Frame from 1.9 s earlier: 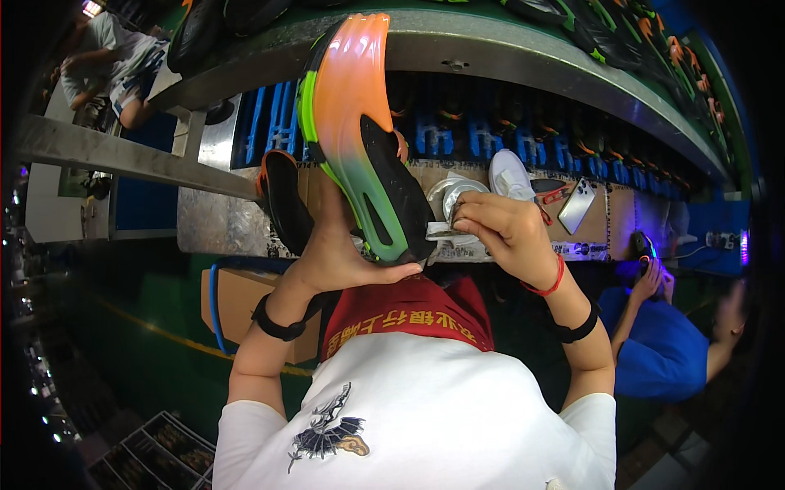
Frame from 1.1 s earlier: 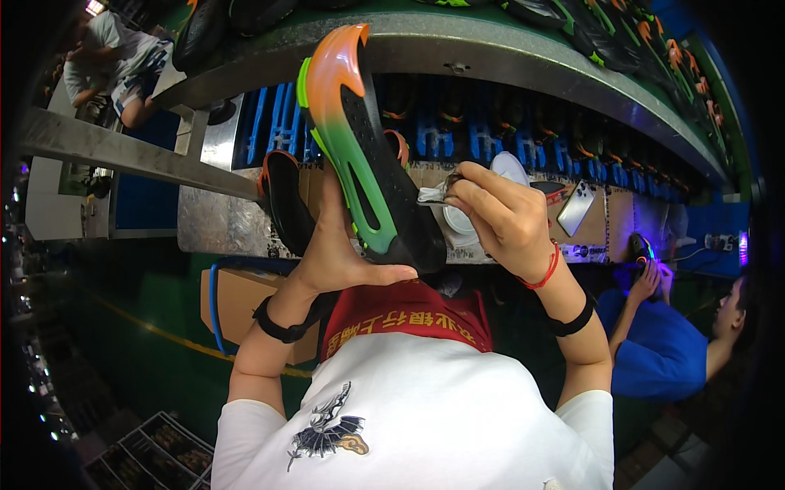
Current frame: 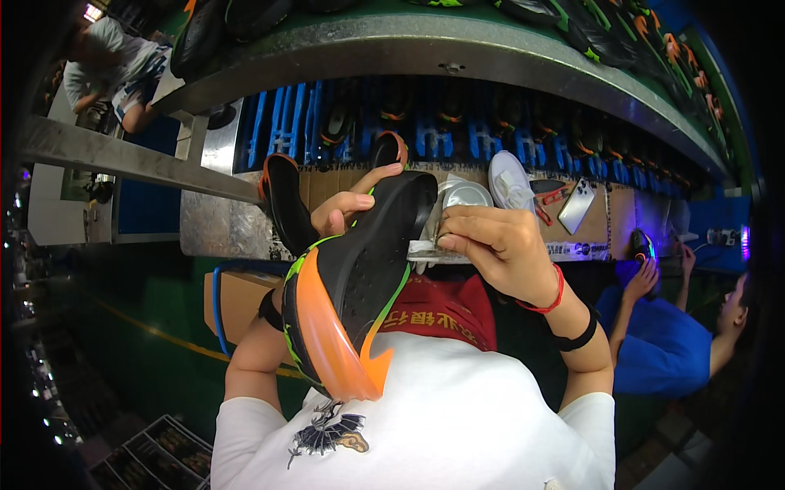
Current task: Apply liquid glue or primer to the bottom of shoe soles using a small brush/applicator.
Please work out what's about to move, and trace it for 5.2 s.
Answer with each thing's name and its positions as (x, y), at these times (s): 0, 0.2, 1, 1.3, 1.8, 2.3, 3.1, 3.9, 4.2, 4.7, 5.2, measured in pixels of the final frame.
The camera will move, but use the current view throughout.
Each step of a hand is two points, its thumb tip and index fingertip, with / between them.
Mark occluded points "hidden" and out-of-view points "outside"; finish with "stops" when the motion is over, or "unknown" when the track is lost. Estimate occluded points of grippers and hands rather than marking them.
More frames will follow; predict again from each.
small white applicator brush: (426, 251) (431, 250) (642, 296) (639, 323) (631, 328) (615, 313) (510, 240) (467, 220) (463, 216) (459, 216) (460, 225)
black sole with orange-green trim: (358, 276) (367, 261) (687, 214) (738, 155) (707, 103) (695, 79) hidden hidden hidden hidden hidden
black sole with orange-green trim: (388, 153) (388, 153) (388, 153) (388, 153) (388, 153) (388, 153) (388, 153) (388, 153) (388, 153) (389, 189) (369, 214)
left hand: (307, 213)/(367, 204) (320, 205)/(377, 198) (628, 250)/(628, 172) (720, 140)/(713, 137) (696, 109)/(684, 87) (701, 128)/(699, 118) (351, 205)/(327, 192) (348, 215)/(339, 210) (351, 198)/(365, 206) (360, 201)/(392, 203) (404, 262)/(388, 194)
right hand: (449, 238)/(448, 231) (454, 238)/(453, 229) (652, 302)/(648, 293) (647, 329)/(646, 320) (639, 334)/(636, 326) (627, 322)/(623, 313) (515, 240)/(508, 239) (475, 216)/(477, 216) (469, 214)/(471, 215) (465, 215)/(469, 216) (474, 219)/(475, 214)

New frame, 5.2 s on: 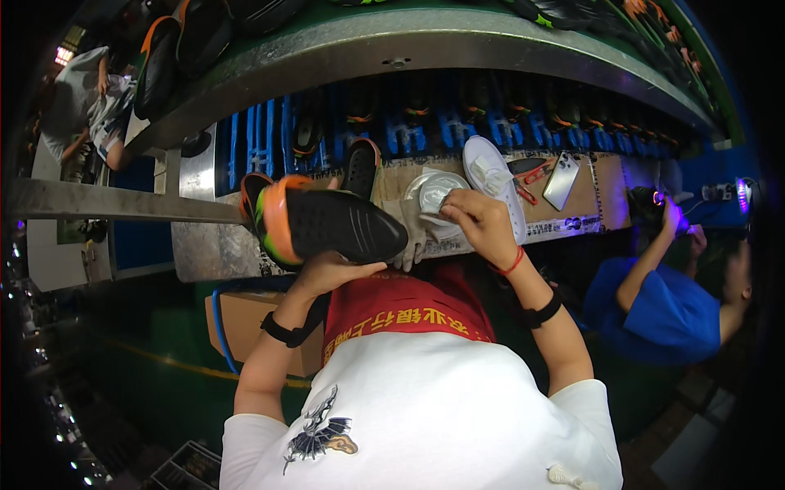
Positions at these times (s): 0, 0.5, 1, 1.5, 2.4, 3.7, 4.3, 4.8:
small white applicator brush: (435, 219) (409, 231) (413, 221) (420, 207) (422, 198) (423, 196) (498, 194) (476, 200)
black sole with orange-green trim: (331, 224) (360, 269) (354, 268) (352, 263) (347, 165) (364, 153) (186, 56) hidden
left hand: (383, 264)/(358, 199) (381, 224)/(362, 189) (379, 228)/(351, 184) (375, 223)/(352, 177) (382, 250)/(316, 160) (389, 251)/(337, 161) (110, 78)/(180, 16) (89, 66)/(120, 32)
right hand: (449, 211)/(450, 206) (426, 226)/(427, 216) (429, 221)/(430, 210) (438, 203)/(439, 190) (438, 190)/(439, 187) (453, 190)/(453, 181) (514, 191)/(511, 186) (495, 198)/(492, 193)

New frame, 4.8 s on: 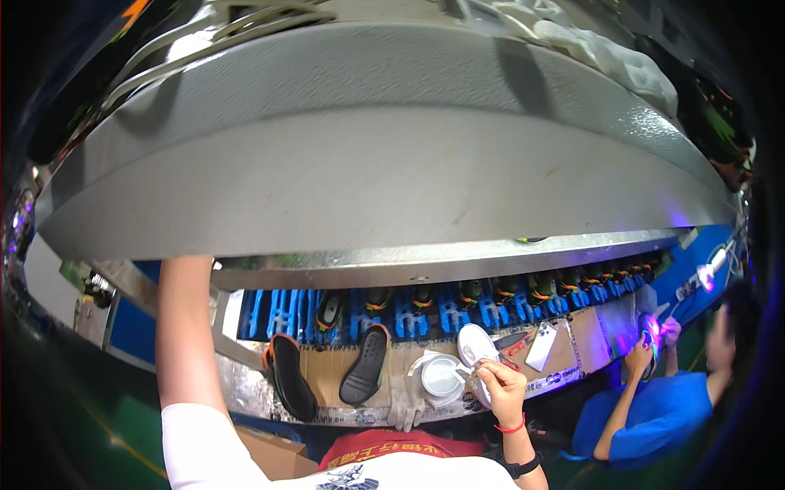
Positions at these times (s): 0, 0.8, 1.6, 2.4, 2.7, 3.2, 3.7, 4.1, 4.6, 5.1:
small white applicator brush: (467, 374) (439, 382) (437, 380) (418, 387) (407, 390) (408, 401) (402, 387) (399, 383) (399, 408) (396, 407)
black sole with orange-green trim: (292, 377) (292, 377) (292, 377) (338, 368) (354, 362) (364, 361) (359, 359) (356, 358) (339, 429) (357, 436)
left hand: (184, 180)/(216, 168) (221, 156)/(243, 152) (272, 392)/(267, 393) (367, 417)/(331, 363) (387, 430)/(371, 376) (385, 434)/(366, 372) (384, 432)/(353, 358) (381, 433)/(349, 357) (314, 383)/(347, 378) (328, 396)/(359, 390)
right hand: (482, 371)/(480, 368) (450, 376)/(449, 372) (442, 379)/(445, 378) (435, 385)/(435, 378) (421, 390)/(421, 381) (422, 396)/(420, 388) (419, 390)/(419, 380) (416, 384)/(418, 374) (416, 398)/(416, 392) (411, 403)/(411, 395)

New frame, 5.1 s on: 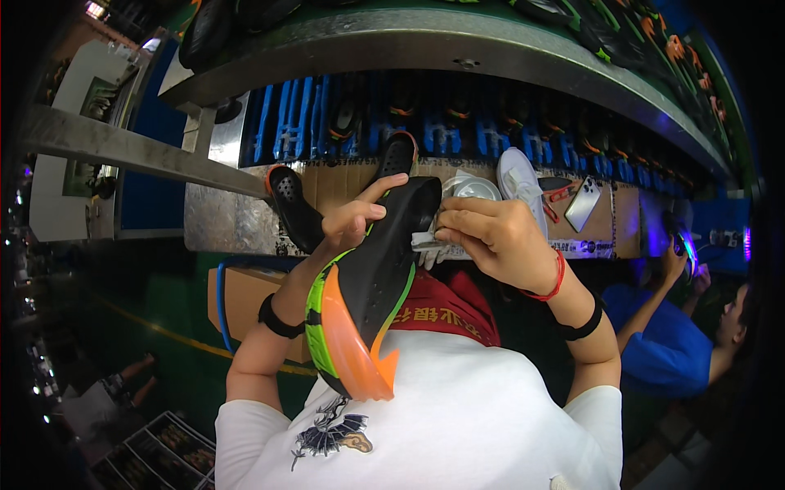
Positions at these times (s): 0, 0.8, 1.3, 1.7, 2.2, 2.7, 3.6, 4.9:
small white applicator brush: (426, 240) (443, 230) (625, 109) (631, 66) (649, 58) (681, 119) (618, 196) (466, 210)
black sole with orange-green trim: (370, 279) (376, 224) (446, 165) (436, 165) (501, 168) (602, 23) outside hidden
black sole with orange-green trim: (395, 157) (395, 157) (395, 157) (395, 157) (395, 157) (395, 157) (395, 157) (379, 191)
left hand: (333, 221)/(376, 211) (405, 234)/(411, 196) (456, 268)/(429, 155) (449, 267)/(416, 161) (498, 277)/(483, 156) outside/(630, 22) outside (365, 201)/(395, 206)
right hand: (446, 235)/(447, 223) (468, 221)/(464, 212) (641, 116)/(635, 104) (646, 74)/(636, 64) (662, 65)/(646, 52) (690, 129)/(680, 112) (633, 201)/(624, 189) (470, 212)/(473, 211)

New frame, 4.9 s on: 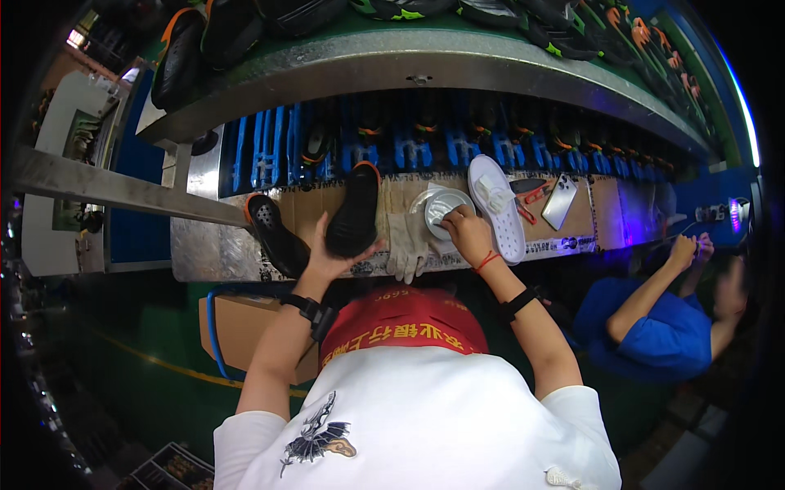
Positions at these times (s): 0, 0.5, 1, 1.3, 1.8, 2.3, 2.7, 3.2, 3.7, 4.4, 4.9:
small white applicator brush: (440, 222) (441, 224) (416, 235) (412, 244) (427, 214) (415, 245) (412, 237) (406, 218) (403, 225) (443, 225) (442, 223)
black sole with orange-green trim: (355, 211) (339, 227) (363, 265) (360, 263) (355, 261) (363, 274) (353, 237) (368, 187) (364, 189) (357, 222) (357, 222)
left hand: (340, 222)/(370, 224) (388, 266)/(351, 194) (386, 234)/(352, 186) unknown
right hand: (444, 223)/(447, 222) (454, 220)/(454, 217) (432, 233)/(433, 224) (428, 237)/(428, 229) (444, 213)/(444, 202) (435, 234)/(434, 226) (435, 224)/(431, 221) (426, 213)/(428, 205) (426, 218)/(426, 209) (450, 218)/(452, 217) (446, 222)/(452, 222)

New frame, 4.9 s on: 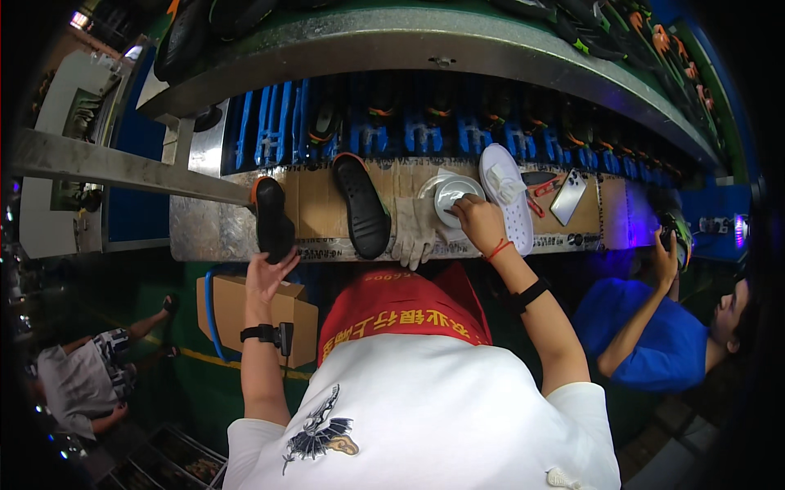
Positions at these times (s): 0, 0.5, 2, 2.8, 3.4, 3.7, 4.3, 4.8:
small white applicator brush: (450, 209) (454, 210) (398, 202) (393, 222) (391, 242) (385, 245) (499, 203) (513, 220)
black sole with orange-green trim: (272, 220) (295, 208) (315, 181) (278, 271) (313, 278) (313, 256) (277, 206) (274, 209)
left hand: (268, 251)/(277, 242) (304, 238)/(292, 208) (384, 269)/(330, 165) (289, 214)/(317, 193) (291, 215)/(329, 197) (309, 208)/(333, 187) (264, 237)/(278, 220) (277, 248)/(254, 226)
right hand: (454, 209)/(460, 210) (461, 206)/(465, 206) (421, 209)/(421, 194) (425, 205)/(424, 197) (415, 225)/(413, 216) (410, 227)/(408, 221) (510, 204)/(513, 201) (521, 220)/(521, 221)

